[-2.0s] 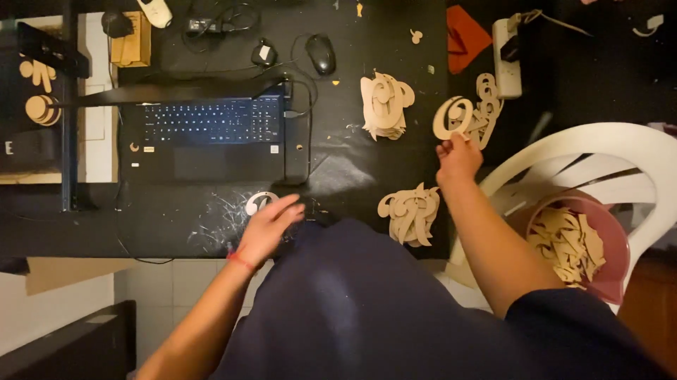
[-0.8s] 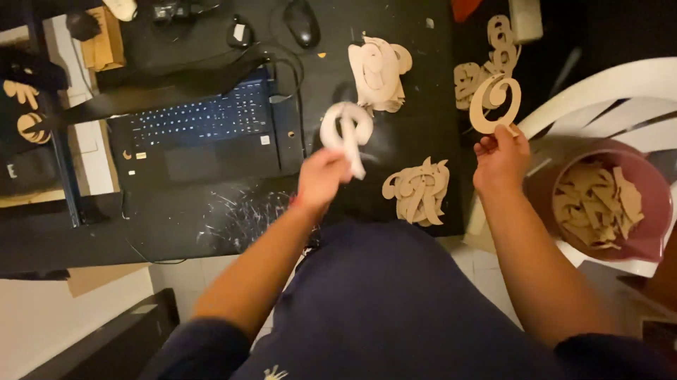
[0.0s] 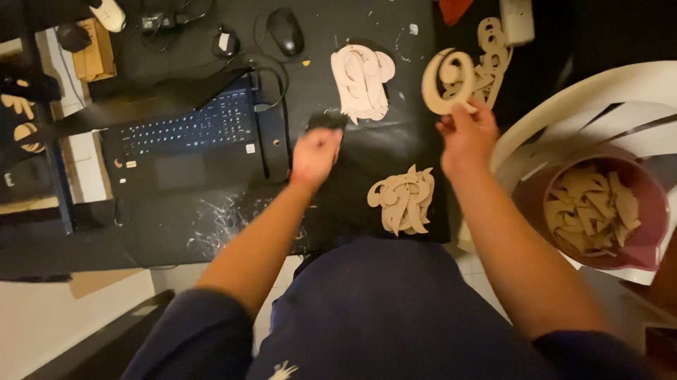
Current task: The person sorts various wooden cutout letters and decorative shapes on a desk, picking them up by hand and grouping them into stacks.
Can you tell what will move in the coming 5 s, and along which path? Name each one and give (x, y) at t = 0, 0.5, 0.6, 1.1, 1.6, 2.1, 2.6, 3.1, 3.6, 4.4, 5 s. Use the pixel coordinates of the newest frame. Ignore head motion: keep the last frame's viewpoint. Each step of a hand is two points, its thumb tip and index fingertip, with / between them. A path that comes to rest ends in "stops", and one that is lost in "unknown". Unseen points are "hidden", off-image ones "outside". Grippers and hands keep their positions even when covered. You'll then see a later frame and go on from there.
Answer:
wooden letter O: (449, 81) (423, 76) (424, 73) (363, 73) (356, 72) (357, 75) stops
left hand: (338, 136)/(336, 152) (300, 222)/(290, 242) (299, 220)/(291, 240) (297, 223)/(288, 244) (296, 224)/(287, 243) (298, 224)/(288, 244) (299, 223)/(287, 245) (300, 227)/(290, 246) (381, 232)/(383, 225) (396, 238)/(401, 213) (393, 242)/(398, 211)
right hand: (453, 106)/(464, 100) (429, 91)/(434, 93) (426, 91)/(434, 92) (365, 96)/(368, 99) (351, 101)/(354, 106) (348, 113)/(348, 108) (466, 108)/(466, 96) (465, 242)/(465, 236) (429, 220)/(437, 209) (410, 214)/(426, 207) (397, 209)/(424, 205)

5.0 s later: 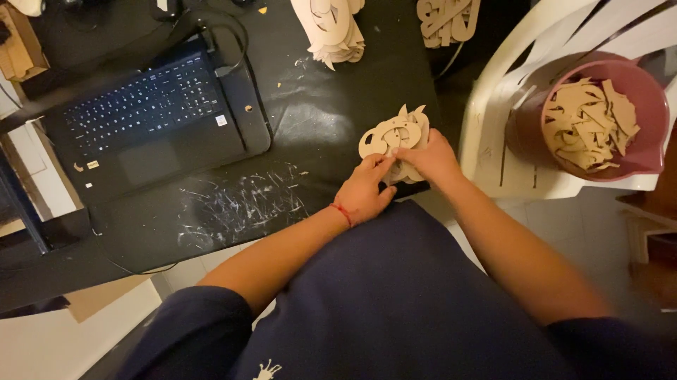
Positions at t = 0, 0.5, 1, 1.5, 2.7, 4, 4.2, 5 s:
stack of wooden letters topped with an A: (397, 141) (400, 142) (417, 75) (407, 4) outside outside stops
left hand: (395, 189)/(394, 157) (393, 185)/(398, 158) (430, 120)/(428, 88) (417, 36)/outside outside/(314, 13) outside/(309, 3) outside/(312, 5) outside
right hand: (393, 153)/(420, 146) (393, 154)/(407, 141) (405, 95)/(421, 76) (423, 11)/(409, 3) (310, 14)/outside (314, 25)/outside (319, 25)/outside (332, 13)/outside

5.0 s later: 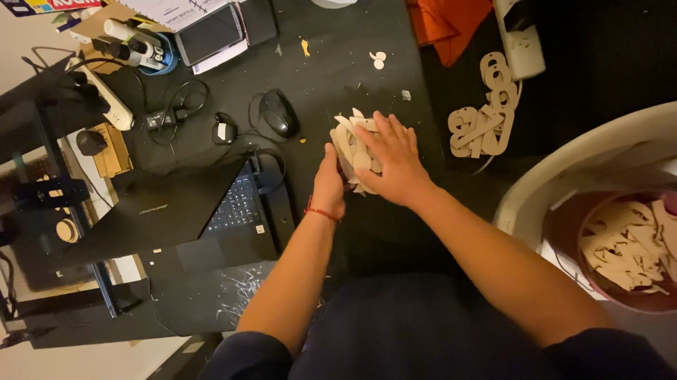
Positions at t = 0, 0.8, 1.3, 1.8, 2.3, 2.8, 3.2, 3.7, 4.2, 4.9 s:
stack of wooden letters topped with an A: (362, 148) (366, 147) (389, 132) (450, 179) (444, 231) (447, 241) hidden hidden hidden hidden
stack of assorted wooden letters: (355, 158) (355, 156) (379, 139) hidden hidden hidden hidden hidden hidden hidden
left hand: (331, 138)/(344, 146) (340, 140)/(345, 145) (337, 146)/(358, 138) (410, 200)/(421, 174) (413, 318)/(469, 247) (449, 331)/(473, 244) (321, 110)/(316, 90) (366, 51)/(366, 52) (401, 152)/(398, 140) (396, 302)/(401, 305)
right hand: (357, 172)/(356, 127) (366, 170)/(366, 123) (405, 134)/(398, 95) unknown

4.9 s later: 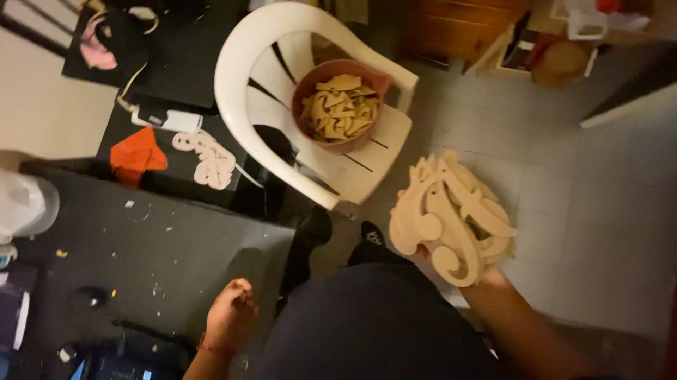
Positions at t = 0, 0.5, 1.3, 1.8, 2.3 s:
left hand: (244, 294)/(247, 292) (424, 169)/(425, 176) outside outside outside

